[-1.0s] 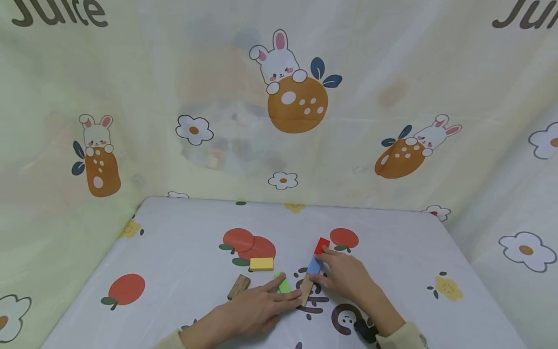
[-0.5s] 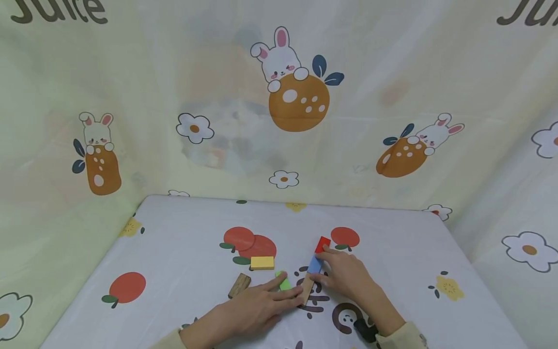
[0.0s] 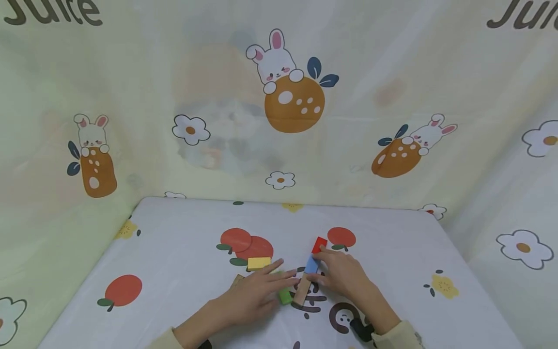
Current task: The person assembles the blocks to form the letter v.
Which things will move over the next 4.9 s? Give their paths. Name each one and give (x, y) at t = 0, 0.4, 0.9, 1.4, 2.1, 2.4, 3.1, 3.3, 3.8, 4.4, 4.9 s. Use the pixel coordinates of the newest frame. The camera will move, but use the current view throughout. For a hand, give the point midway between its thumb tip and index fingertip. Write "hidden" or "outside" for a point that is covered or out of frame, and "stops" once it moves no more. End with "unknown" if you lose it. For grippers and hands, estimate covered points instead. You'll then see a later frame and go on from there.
left hand: (297, 286) (273, 258) (260, 256) (262, 261) (264, 261) (264, 257) (263, 254) (264, 253) (268, 255) stops

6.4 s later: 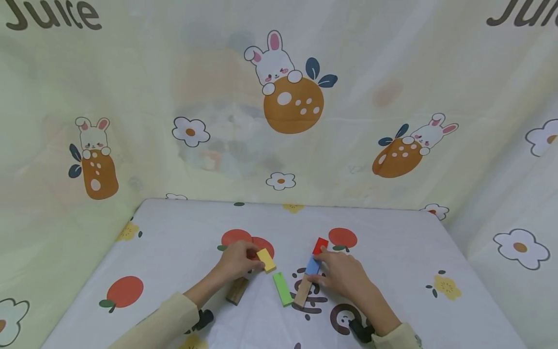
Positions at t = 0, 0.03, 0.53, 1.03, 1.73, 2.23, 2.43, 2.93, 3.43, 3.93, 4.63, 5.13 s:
left hand: (272, 257) (273, 257) (277, 257) (279, 257) (280, 258) (280, 259) (280, 257) (270, 256) (258, 270) (250, 283) stops

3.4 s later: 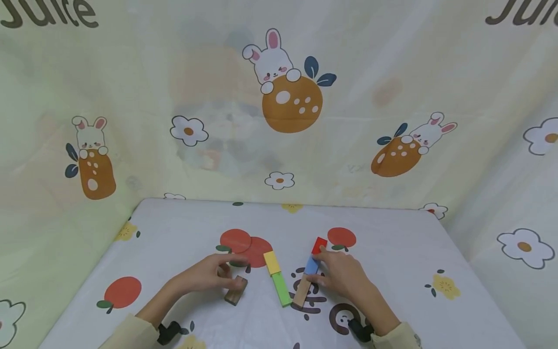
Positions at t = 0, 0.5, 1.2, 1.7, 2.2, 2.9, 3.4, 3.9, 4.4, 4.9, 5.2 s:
dark brown wooden block: (235, 291) (235, 291) (235, 291) (236, 290) (236, 290) (236, 289) (241, 276) (238, 259) (239, 255) (241, 253) (243, 252)
left hand: (256, 270) (249, 283) (247, 284) (248, 285) (249, 285) (250, 286) (252, 273) (251, 257) (251, 254) (254, 252) (255, 251)

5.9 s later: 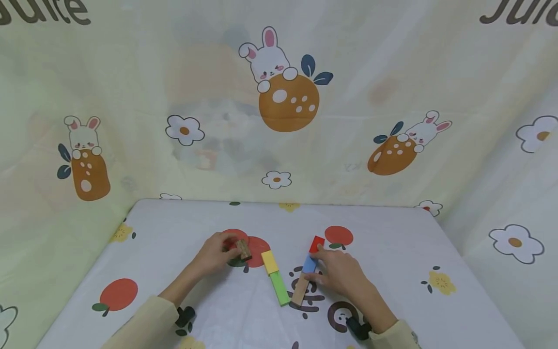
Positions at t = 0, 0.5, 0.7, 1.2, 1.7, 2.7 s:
dark brown wooden block: (244, 250) (244, 250) (244, 249) (249, 246) (254, 244) (261, 243)
left hand: (250, 243) (250, 246) (251, 246) (255, 243) (260, 241) (267, 240)

